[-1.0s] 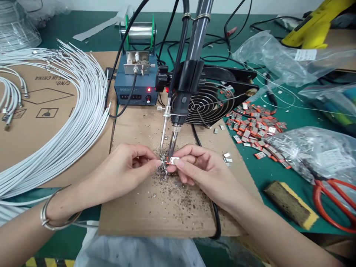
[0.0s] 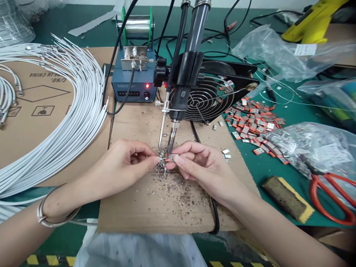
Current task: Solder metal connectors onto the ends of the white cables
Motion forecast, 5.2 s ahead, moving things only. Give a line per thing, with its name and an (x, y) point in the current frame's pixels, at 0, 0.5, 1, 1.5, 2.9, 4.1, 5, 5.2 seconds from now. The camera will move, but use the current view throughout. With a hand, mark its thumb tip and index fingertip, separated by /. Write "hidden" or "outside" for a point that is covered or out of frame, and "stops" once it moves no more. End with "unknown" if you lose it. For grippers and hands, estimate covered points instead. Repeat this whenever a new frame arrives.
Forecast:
white cable: (160, 159) (159, 159) (139, 163) stops
right hand: (171, 157)/(171, 155) (170, 158)/(169, 156) (172, 157)/(171, 158) (171, 158)/(169, 157) (171, 160)/(170, 157) (171, 161)/(170, 160) (162, 167)/(168, 161) (169, 161)/(168, 159)

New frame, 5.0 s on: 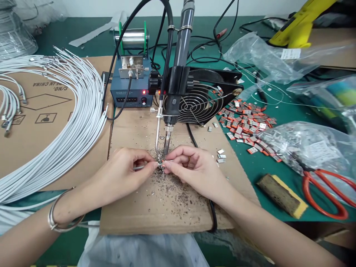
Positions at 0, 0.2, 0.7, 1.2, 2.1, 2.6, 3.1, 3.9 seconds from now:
right hand: (160, 168)/(166, 162) (166, 163)/(166, 160) (165, 165)/(166, 160) (160, 169)/(165, 163) (168, 163)/(167, 161) (167, 163)/(166, 160) stops

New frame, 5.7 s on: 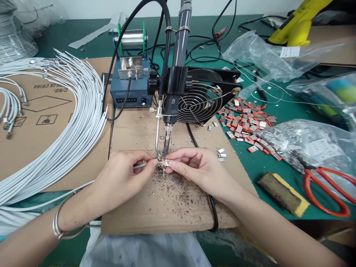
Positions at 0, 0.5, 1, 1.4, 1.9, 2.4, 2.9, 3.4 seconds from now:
white cable: (139, 166) (139, 167) (140, 166) (139, 166) (139, 165) (139, 166) (139, 165) (169, 204)
metal and orange USB connector: (168, 162) (169, 163) (168, 161) (168, 160) (168, 160) (168, 160) (167, 162) (186, 205)
left hand: (153, 161)/(155, 170) (155, 163)/(158, 170) (153, 163)/(153, 173) (154, 162)/(156, 170) (155, 162)/(157, 170) (154, 162)/(156, 170) (154, 163)/(153, 172) (167, 207)/(171, 215)
right hand: (166, 164)/(165, 161) (167, 165)/(166, 162) (167, 162)/(164, 160) (167, 161)/(166, 158) (167, 160)/(166, 158) (168, 161)/(167, 158) (167, 162)/(166, 159) (188, 208)/(186, 201)

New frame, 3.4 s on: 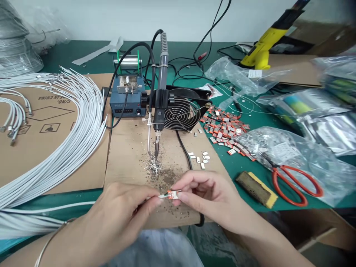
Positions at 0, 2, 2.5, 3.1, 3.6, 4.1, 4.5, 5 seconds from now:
white cable: hidden hidden (78, 149) (126, 206) (121, 224) (113, 219) (115, 219) (111, 222)
left hand: (158, 198)/(162, 207) (132, 259)/(139, 254) (74, 155)/(73, 157) (120, 212)/(117, 235) (119, 227)/(125, 230) (107, 221)/(114, 240) (110, 223)/(117, 238) (109, 225)/(117, 230)

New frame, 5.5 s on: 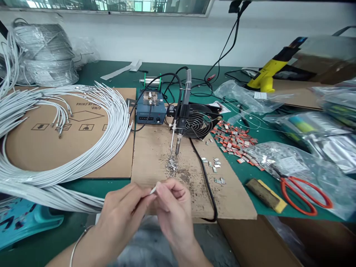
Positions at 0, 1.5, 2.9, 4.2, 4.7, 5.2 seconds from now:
white cable: (154, 190) (155, 198) (182, 201) (172, 165) (171, 163) (159, 163)
metal and orange USB connector: hidden hidden hidden (204, 162) (180, 159) (181, 158)
left hand: (148, 196)/(153, 200) (150, 199)/(157, 200) (174, 196)/(180, 198) (174, 165)/(173, 170) (173, 162)/(177, 163) (171, 160)/(174, 165)
right hand: (166, 183)/(169, 199) (159, 195)/(160, 201) (224, 177)/(221, 174) (200, 162)/(202, 166) (180, 159)/(177, 158) (181, 159)/(178, 158)

